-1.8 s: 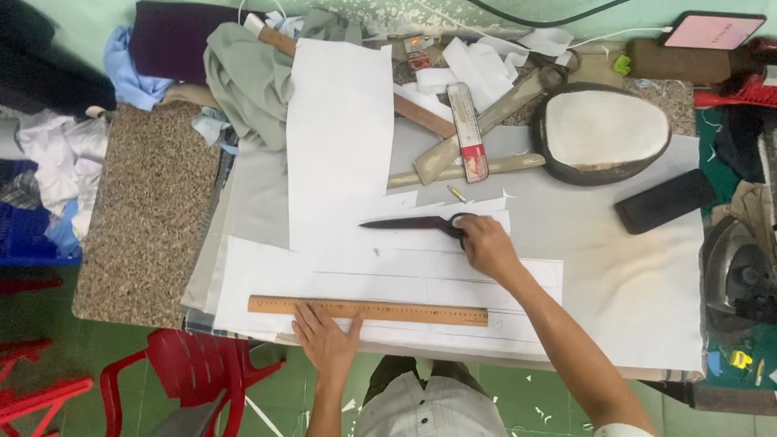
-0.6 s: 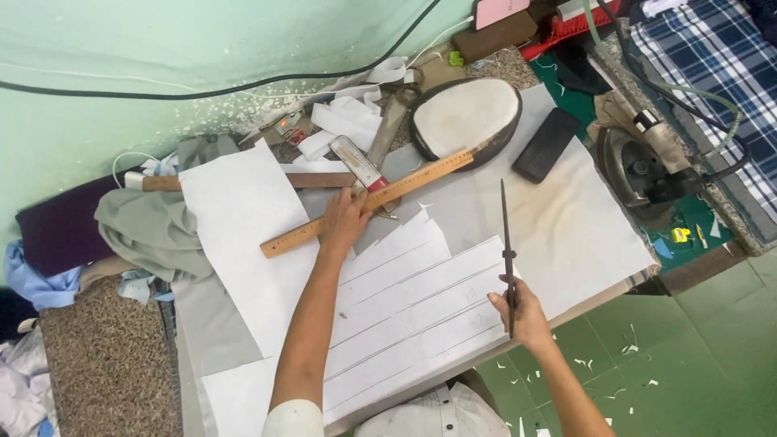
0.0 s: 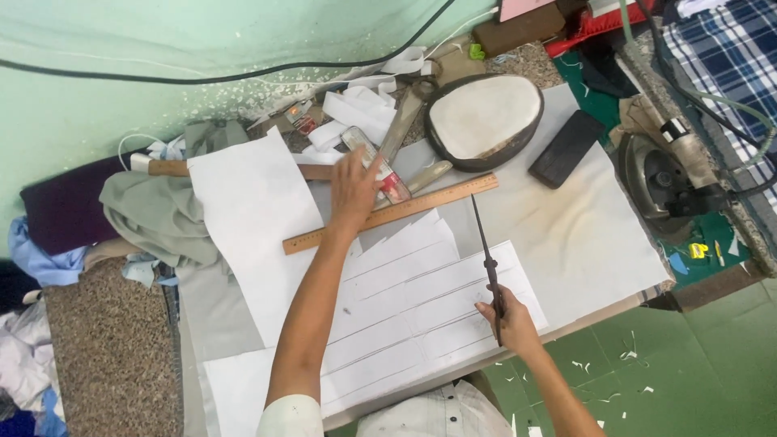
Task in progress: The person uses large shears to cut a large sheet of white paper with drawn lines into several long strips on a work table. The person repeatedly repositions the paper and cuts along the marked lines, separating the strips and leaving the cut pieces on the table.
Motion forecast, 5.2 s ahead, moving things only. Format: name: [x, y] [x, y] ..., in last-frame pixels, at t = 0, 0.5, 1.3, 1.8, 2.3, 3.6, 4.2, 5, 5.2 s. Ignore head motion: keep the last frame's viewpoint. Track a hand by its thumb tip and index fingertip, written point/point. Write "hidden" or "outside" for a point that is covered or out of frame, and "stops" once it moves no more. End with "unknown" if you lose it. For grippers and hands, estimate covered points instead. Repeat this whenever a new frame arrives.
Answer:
large black shears: [492, 269] [454, 272] [582, 273] [588, 275] [563, 265] [545, 268] [516, 276] [513, 274] [494, 281]
left hand: [383, 178]/[381, 153] [357, 328]/[319, 320] [489, 315]/[452, 322] [490, 327]/[457, 336] [472, 306]/[441, 319] [468, 310]/[440, 317] [469, 311]/[440, 317] [460, 316]/[433, 324] [420, 321]/[395, 320]
right hand: [477, 305]/[488, 291] [464, 307]/[472, 292] [618, 283]/[617, 281] [629, 272]/[618, 275] [601, 268]/[593, 272] [576, 276]/[576, 270] [543, 283]/[546, 279] [541, 280]/[545, 279] [519, 289]/[525, 284]

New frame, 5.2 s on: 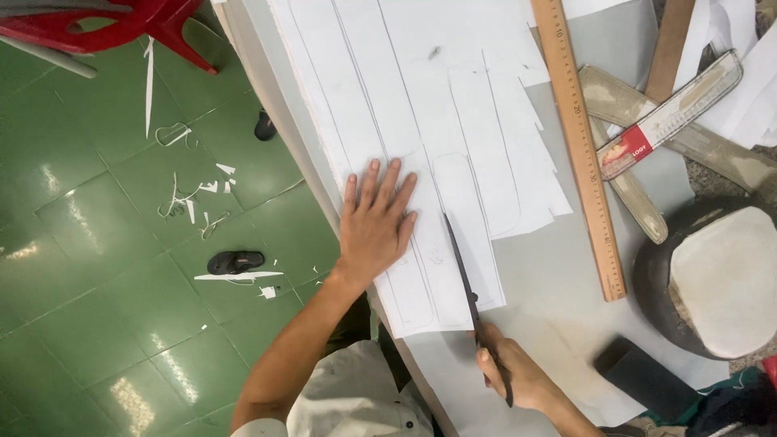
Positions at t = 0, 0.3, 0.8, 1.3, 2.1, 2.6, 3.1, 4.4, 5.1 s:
large black shears: [474, 306] [468, 291] [469, 291] [459, 254] [467, 263] [461, 256] [454, 240] [441, 198] [433, 187]
left hand: [417, 211]/[414, 174] [416, 212]/[415, 173] [416, 209]/[415, 172] [415, 211]/[405, 168] [416, 215]/[405, 169] [415, 226]/[405, 181] [388, 119]/[379, 72] [383, 114]/[370, 68] [383, 114]/[370, 68]
right hand: [479, 349]/[467, 340] [469, 336]/[462, 316] [464, 330]/[463, 327] [457, 294]/[455, 296] [474, 302]/[465, 312] [466, 297]/[456, 296] [460, 280]/[449, 280] [442, 230]/[441, 243] [430, 216]/[435, 233]

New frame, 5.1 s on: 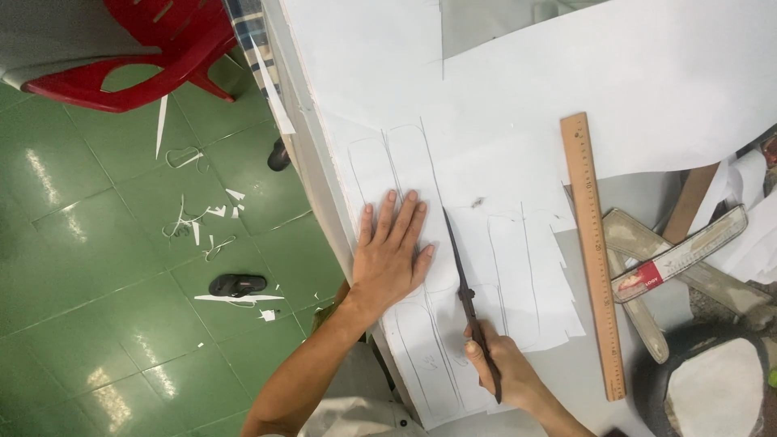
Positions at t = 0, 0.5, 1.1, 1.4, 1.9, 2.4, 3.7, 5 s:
large black shears: [467, 301] [463, 277] [459, 268] [460, 270] [451, 235] [453, 235] [448, 221] [277, 292]
left hand: [433, 246]/[424, 202] [423, 218]/[414, 176] [416, 174]/[417, 132] [416, 173]/[417, 132] [413, 174]/[404, 125] [414, 174]/[404, 126] [413, 178]/[404, 130] [378, 143]/[417, 110]
right hand: [467, 338]/[465, 341] [465, 318]/[458, 315] [461, 308]/[455, 310] [457, 309]/[454, 314] [451, 274]/[446, 279] [453, 273]/[449, 278] [438, 250]/[446, 269] [223, 316]/[223, 311]

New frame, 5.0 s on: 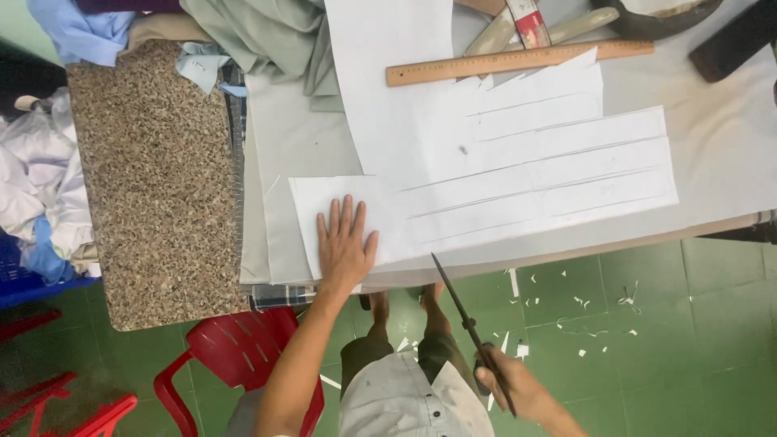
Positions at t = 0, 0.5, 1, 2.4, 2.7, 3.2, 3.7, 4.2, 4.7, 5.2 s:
large black shears: [471, 329] [419, 296] [420, 294] [542, 236] [612, 173] [553, 227] [520, 254] [526, 241] [575, 247] [696, 176]
large white paper sheet with drawn lines: [437, 131] [437, 131] [437, 131] [437, 131] [423, 115] [423, 112] [424, 110] [431, 103] [435, 100] [565, 135]
left hand: [377, 232]/[362, 200] [375, 232]/[360, 201] [375, 232]/[361, 201] [375, 176]/[334, 160] [375, 156]/[359, 169] [427, 163]/[413, 137] [422, 167]/[411, 143] [364, 165]/[380, 148] [418, 163]/[405, 140] [638, 196]/[615, 167]
right hand: [476, 371]/[476, 372] [419, 328]/[418, 339] [416, 328]/[420, 340] [528, 274]/[540, 271] [596, 207]/[608, 216] [565, 261]/[559, 259] [545, 283]/[537, 306] [545, 267]/[521, 277] [594, 278]/[568, 282] [726, 203]/[696, 207]

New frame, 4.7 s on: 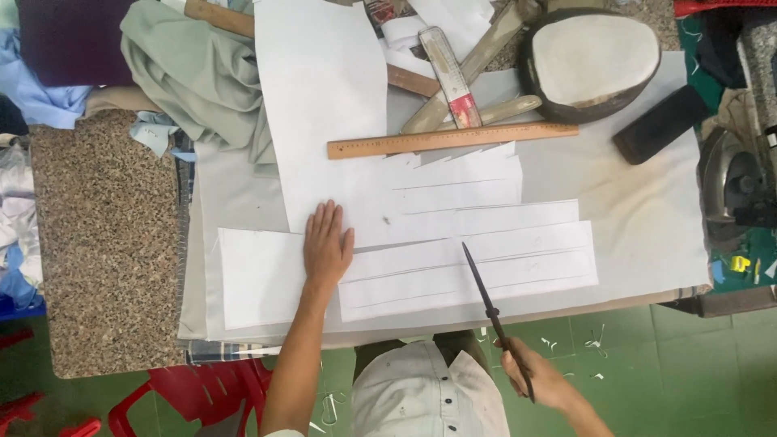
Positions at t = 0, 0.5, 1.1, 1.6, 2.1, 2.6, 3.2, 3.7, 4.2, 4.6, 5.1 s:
large black shears: [494, 318] [613, 253] [651, 237] [681, 224] [635, 222] [612, 217] [645, 224] [627, 224] [625, 221] [605, 221] [595, 220]
left hand: [350, 230]/[339, 207] [554, 271]/[534, 243] [578, 248]/[547, 221] [551, 243]/[518, 240] [548, 242]/[516, 238] [540, 241]/[507, 238] [549, 241]/[516, 239] stops
right hand: [503, 355]/[490, 349] [635, 283]/[616, 280] [684, 264]/[663, 261] [729, 234]/[700, 233] [686, 227]/[655, 237] [663, 225]/[640, 231] [688, 231]/[673, 239] [670, 236]/[654, 237] [663, 234]/[658, 233] [646, 232]/[634, 231] [632, 233]/[628, 232]

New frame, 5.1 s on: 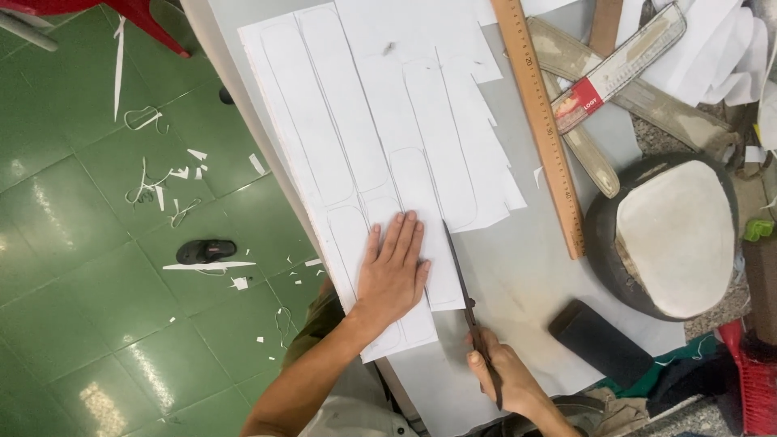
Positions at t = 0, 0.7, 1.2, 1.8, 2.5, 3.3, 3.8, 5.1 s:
large black shears: [470, 310] [461, 283] [460, 275] [453, 243] [444, 206] [434, 179] [428, 157] [491, 273]
left hand: [429, 263]/[420, 222] [410, 184]/[408, 145] [410, 181]/[411, 142] [409, 182]/[404, 139] [408, 180]/[400, 137] [407, 181]/[396, 136] [407, 182]/[398, 143] [449, 187]/[442, 147]
right hand: [470, 350]/[467, 349] [462, 326]/[459, 330] [458, 314]/[456, 303] [452, 281]/[454, 290] [444, 242]/[442, 252] [426, 210]/[435, 231] [420, 184]/[429, 217] [499, 314]/[485, 309]

